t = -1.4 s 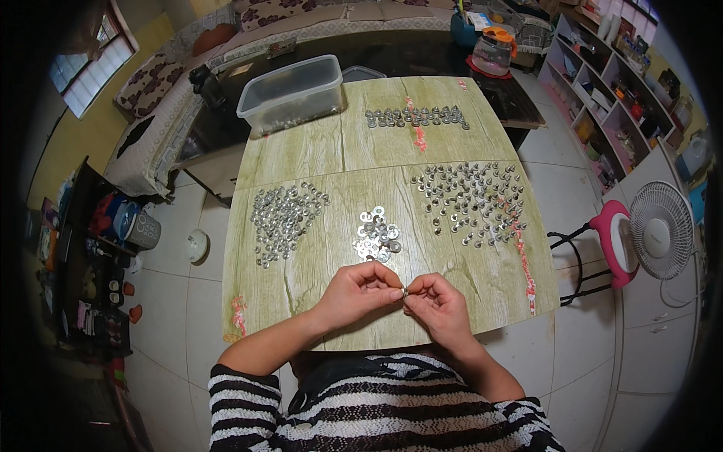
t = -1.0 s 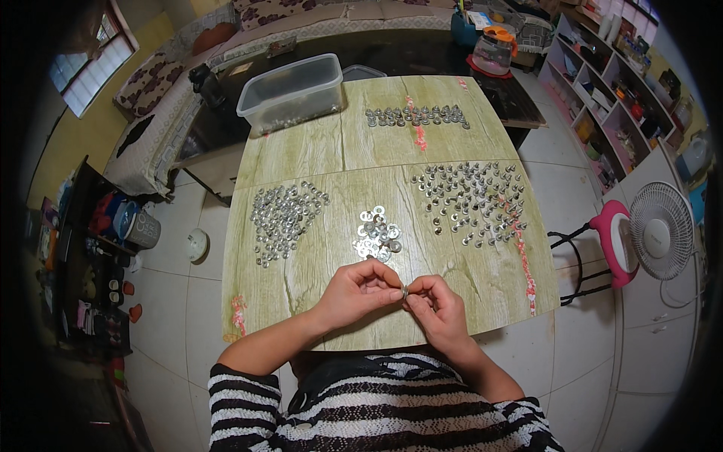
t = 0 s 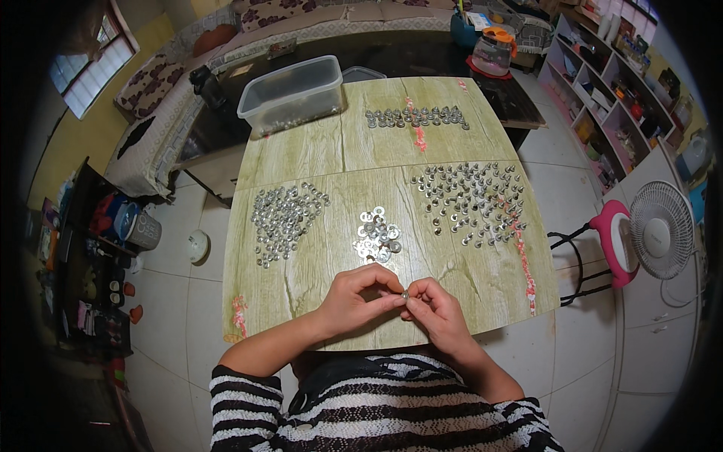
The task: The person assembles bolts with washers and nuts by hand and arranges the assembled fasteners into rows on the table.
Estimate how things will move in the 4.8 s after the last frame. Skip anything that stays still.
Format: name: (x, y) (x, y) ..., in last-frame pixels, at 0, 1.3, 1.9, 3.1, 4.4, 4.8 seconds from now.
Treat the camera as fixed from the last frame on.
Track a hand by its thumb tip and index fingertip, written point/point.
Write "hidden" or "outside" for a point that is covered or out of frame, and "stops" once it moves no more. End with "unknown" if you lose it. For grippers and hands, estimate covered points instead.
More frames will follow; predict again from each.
silver bolt with washer and nut: (404, 296) (405, 296) (404, 298) (455, 118) (459, 124) (457, 126)
left hand: (399, 301)/(399, 291) (400, 300)/(401, 292) (395, 302)/(394, 293) (447, 122)/(449, 117) (453, 128)/(454, 121) (452, 122)/(453, 116)
right hand: (409, 300)/(407, 297) (408, 301)/(405, 299) (408, 301)/(403, 298) (440, 307)/(442, 296) unknown

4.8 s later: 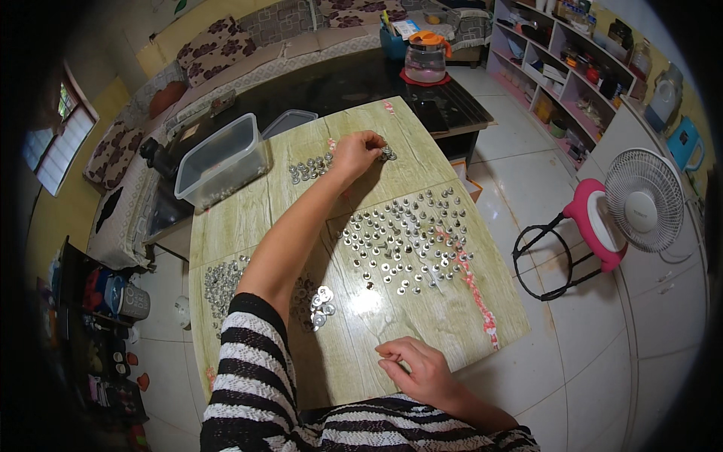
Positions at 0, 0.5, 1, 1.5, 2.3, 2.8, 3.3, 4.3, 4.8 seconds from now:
short silver bolt: (470, 257) (470, 257) (470, 257) (474, 250) (392, 346) (360, 352) stops
flat silver washer: hidden hidden hidden hidden (307, 304) (340, 332) (357, 344) stops
left hand: (381, 153)/(381, 145) (344, 225)/(343, 220) (305, 320)/(306, 313) (294, 333)/(295, 325) (304, 309)/(300, 297) (333, 334)/(334, 329) (349, 351)/(355, 342) (256, 301)/(249, 293) (264, 299)/(261, 293)
right hand: (384, 361)/(385, 351) (384, 361)/(385, 350) (430, 324)/(434, 311) (477, 256)/(480, 246) (392, 349)/(397, 340) (363, 355)/(368, 346) (364, 346)/(366, 341) (363, 350)/(357, 342) (360, 353)/(355, 343)

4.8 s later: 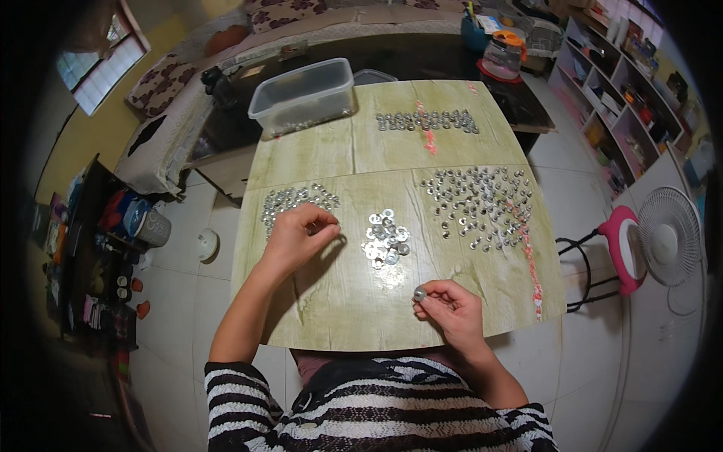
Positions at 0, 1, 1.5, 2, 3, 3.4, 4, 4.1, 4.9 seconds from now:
small silver nut: (338, 226) (413, 294) stops
left hand: (333, 230)/(330, 224) (405, 295)/(410, 288) stops

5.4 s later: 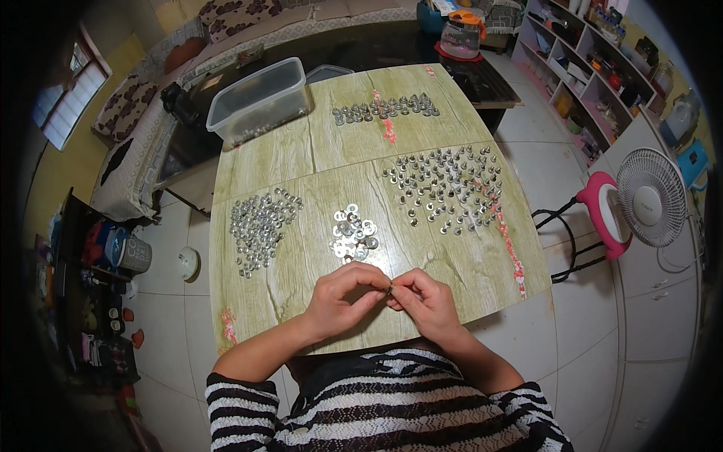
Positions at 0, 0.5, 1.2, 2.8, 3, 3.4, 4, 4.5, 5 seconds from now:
short silver bolt: (391, 289) (391, 285) (393, 288) (418, 111) stops
flat silver washer: (390, 289) (390, 285) (392, 288) (418, 112) stops
small silver nut: (389, 289) (389, 285) (391, 288) (418, 111) stops
left hand: (383, 292)/(383, 281) (380, 292)/(382, 284) (382, 291)/(383, 281) (411, 114)/(415, 107) (413, 115)/(417, 107) (412, 115)/(418, 108) (370, 172)/(367, 164) (315, 245)/(314, 237) (320, 253)/(318, 244)
right hand: (396, 288)/(393, 287) (395, 288)/(392, 284) (397, 286)/(394, 287) (398, 301)/(394, 303) (395, 305)/(394, 303) (395, 305)/(394, 303) (406, 307)/(403, 299) (489, 227)/(494, 216) (494, 230)/(497, 232)

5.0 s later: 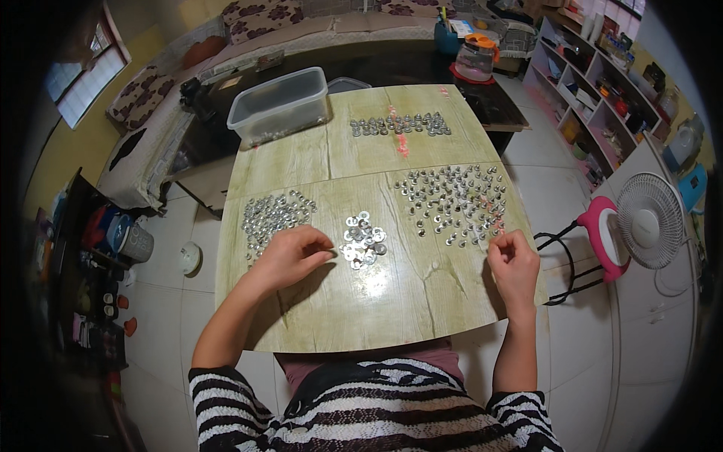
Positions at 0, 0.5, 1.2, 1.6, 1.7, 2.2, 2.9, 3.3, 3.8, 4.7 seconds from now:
short silver bolt: (495, 242) (419, 297) (399, 301) (388, 282) (384, 281) (390, 288) stops
flat silver washer: hidden (355, 257) (359, 259) (381, 271) (383, 277) (390, 286) stops
small silver nut: hidden hidden hidden hidden hidden hidden hidden (323, 220) (383, 285) (384, 289)
left hand: (330, 255)/(328, 246) (352, 261)/(350, 250) (353, 261)/(354, 254) (370, 273)/(374, 265) (374, 279)/(378, 271) (380, 288)/(384, 281) (307, 219)/(301, 215) (320, 226)/(318, 220) (378, 287)/(380, 274) (377, 294)/(378, 285)
right hand: (497, 244)/(499, 246) (418, 299)/(425, 293) (400, 305)/(404, 298) (390, 290)/(395, 282) (387, 289)/(391, 281) (394, 289)/(397, 282) (394, 292)/(398, 284) (394, 293)/(397, 285) stops

